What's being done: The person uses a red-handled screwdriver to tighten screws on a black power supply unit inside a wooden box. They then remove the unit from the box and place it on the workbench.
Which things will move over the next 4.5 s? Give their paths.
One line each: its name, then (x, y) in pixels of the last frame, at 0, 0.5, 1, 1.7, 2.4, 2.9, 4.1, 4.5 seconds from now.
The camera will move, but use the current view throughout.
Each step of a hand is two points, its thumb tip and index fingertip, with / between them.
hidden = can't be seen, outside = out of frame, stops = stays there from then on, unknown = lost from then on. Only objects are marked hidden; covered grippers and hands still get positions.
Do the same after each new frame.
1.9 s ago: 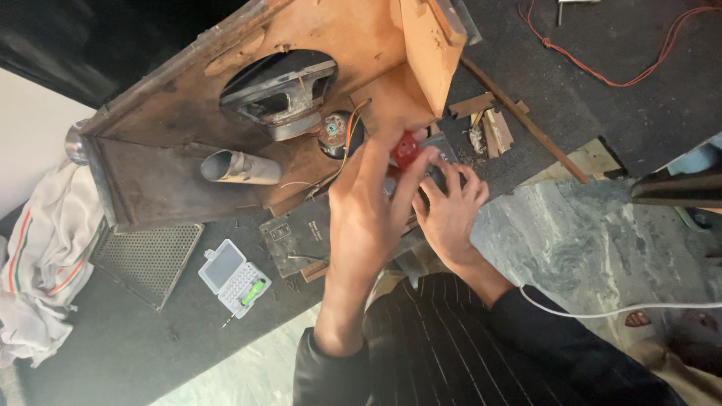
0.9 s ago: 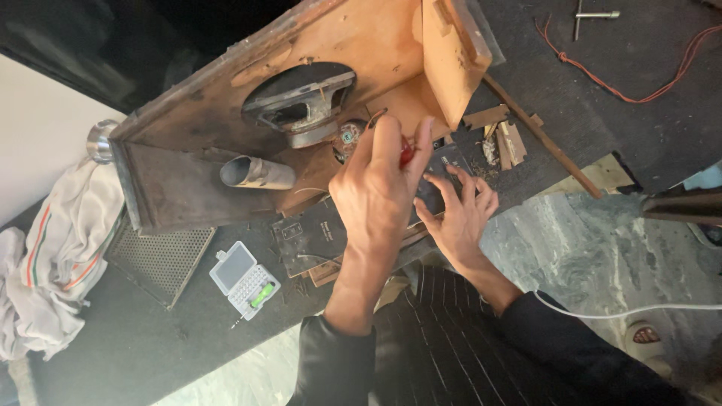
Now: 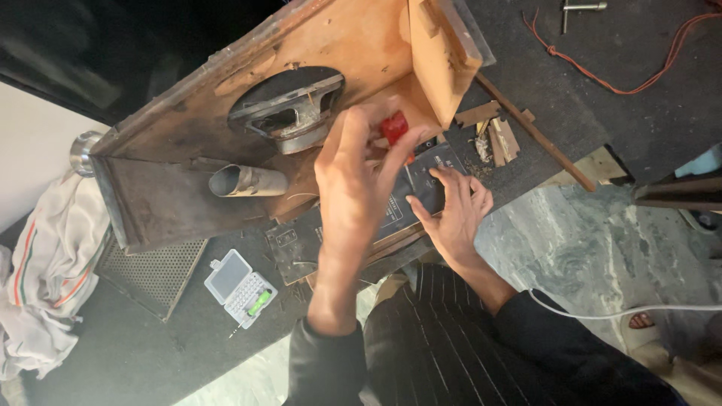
red-handled screwdriver: (396, 132) (388, 128) (386, 134) (390, 141) (383, 140) (391, 146) (371, 140) (374, 155)
left hand: (417, 131)/(389, 103) (396, 97)/(380, 94) (412, 130)/(386, 102) (414, 145)/(391, 116) (396, 148)/(392, 109) (408, 155)/(404, 113) (395, 141)/(359, 118) (392, 158)/(379, 117)
right hand: (409, 201)/(434, 170) (404, 205)/(428, 172) (401, 206)/(430, 172) (401, 206)/(433, 170) (407, 200)/(418, 188) (411, 197)/(421, 191) (404, 205)/(433, 175) (403, 208)/(435, 175)

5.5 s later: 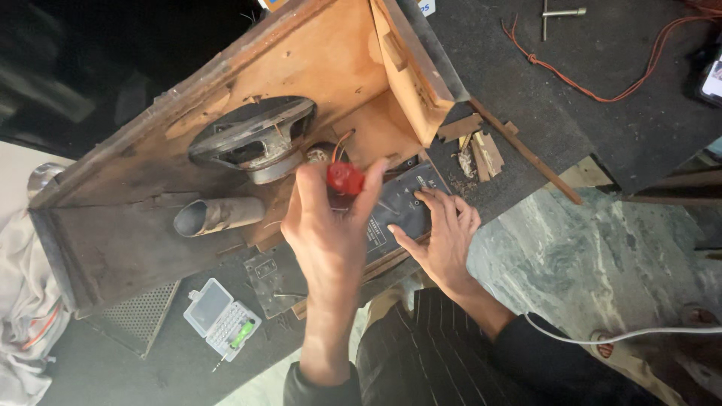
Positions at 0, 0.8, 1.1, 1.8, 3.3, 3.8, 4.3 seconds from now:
red-handled screwdriver: (349, 180) (373, 181) (372, 184) (365, 190) (370, 205) (361, 189) (422, 201)
left hand: (377, 167)/(338, 175) (393, 200)/(382, 153) (398, 175)/(363, 155) (392, 185)/(354, 172) (398, 186)/(366, 167) (388, 173)/(349, 165) (442, 206)/(419, 171)
right hand: (391, 229)/(420, 193) (402, 220)/(405, 209) (405, 222)/(408, 210) (402, 224)/(414, 206) (408, 220)/(413, 207) (410, 221)/(416, 202) (421, 232)/(441, 183)

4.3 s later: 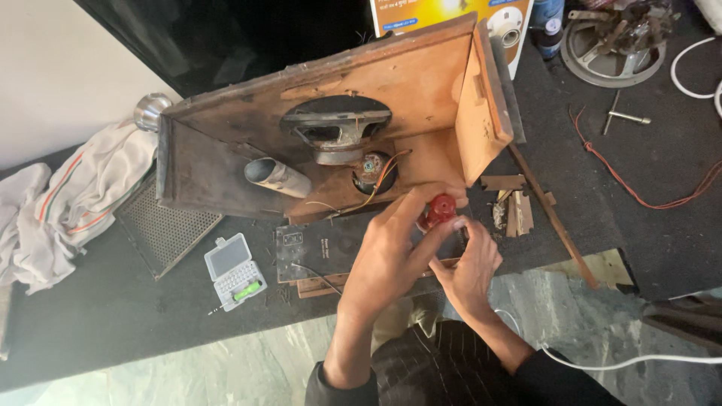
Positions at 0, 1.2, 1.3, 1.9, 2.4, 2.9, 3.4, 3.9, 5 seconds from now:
red-handled screwdriver: (441, 211) (479, 192) (476, 191) (469, 187) (446, 173) (429, 173) (431, 171) (438, 171) (442, 171)
left hand: (456, 222)/(447, 185) (498, 205)/(482, 167) (496, 204)/(480, 166) (492, 195)/(471, 160) (466, 156)/(439, 152) (448, 174)/(437, 137) (451, 176)/(438, 142) (460, 174)/(447, 139) (464, 175)/(450, 141)
right hand: (429, 258)/(463, 219) (450, 245)/(452, 229) (452, 243)/(454, 229) (445, 243)/(452, 223) (442, 243)/(455, 215) (442, 242)/(458, 216) (441, 244)/(452, 217) (442, 244)/(449, 219) (441, 244)/(446, 219)

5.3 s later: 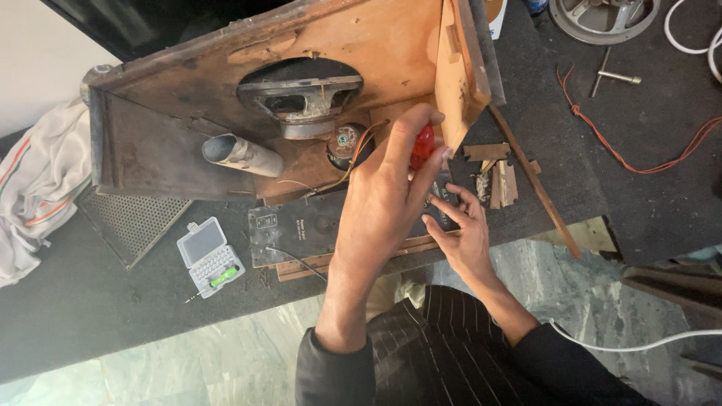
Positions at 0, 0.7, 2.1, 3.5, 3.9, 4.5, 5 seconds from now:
red-handled screwdriver: (422, 148) (414, 152) (441, 157) hidden hidden hidden hidden
left hand: (447, 149)/(430, 108) (442, 153)/(416, 116) (463, 169)/(448, 124) (455, 138)/(438, 135) (436, 137)/(419, 131) (457, 136)/(442, 119) (455, 128)/(442, 116)
right hand: (424, 223)/(430, 198) (425, 220)/(431, 198) (433, 210)/(436, 197) (429, 217)/(434, 196) (428, 217)/(438, 190) (436, 211)/(439, 205) (437, 206)/(437, 194)

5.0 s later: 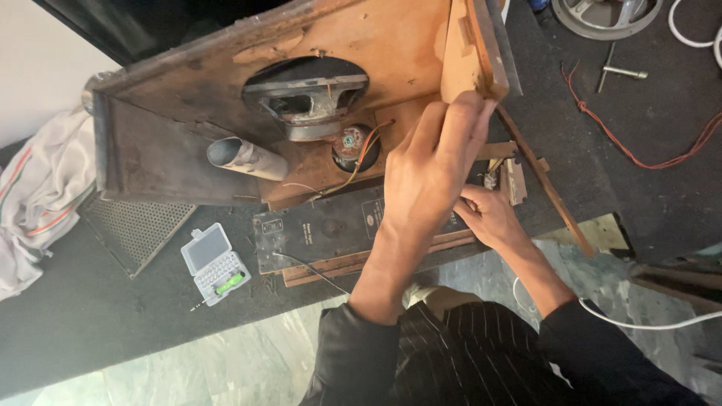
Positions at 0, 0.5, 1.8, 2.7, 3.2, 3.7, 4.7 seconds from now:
red-handled screwdriver: hidden hidden hidden hidden hidden (438, 153) (378, 194)
left hand: (484, 115)/(472, 102) (483, 108)/(470, 108) (478, 104)/(465, 97) (486, 104)/(472, 99) (478, 106)/(463, 100) (462, 146)/(446, 116) (399, 208)/(374, 161)
right hand: (451, 203)/(450, 191) (453, 204)/(451, 190) (457, 207)/(454, 200) (454, 210)/(451, 201) (456, 203)/(451, 197) (450, 214)/(450, 197) (396, 252)/(398, 240)

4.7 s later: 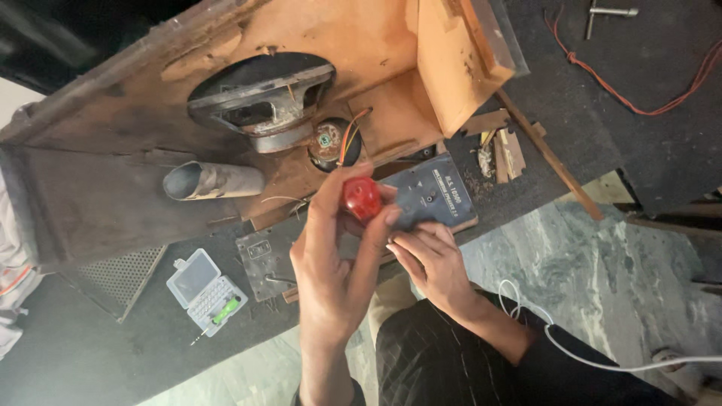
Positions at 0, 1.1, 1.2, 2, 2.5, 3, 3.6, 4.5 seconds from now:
red-handled screwdriver: (363, 201) (433, 123) (433, 109) (420, 116) (394, 127) (413, 149) (410, 159) (405, 148)
left hand: (390, 211)/(353, 164) (459, 140)/(426, 100) (460, 127)/(425, 81) (446, 129)/(410, 91) (417, 115)/(395, 78) (413, 155)/(427, 108) (439, 148)/(415, 114) (432, 142)/(399, 120)
right hand: (395, 247)/(395, 233) (424, 210)/(419, 203) (424, 205)/(416, 198) (418, 200)/(412, 188) (420, 202)/(413, 185) (414, 202)/(412, 190) (416, 202)/(415, 191) (413, 201)/(419, 188)

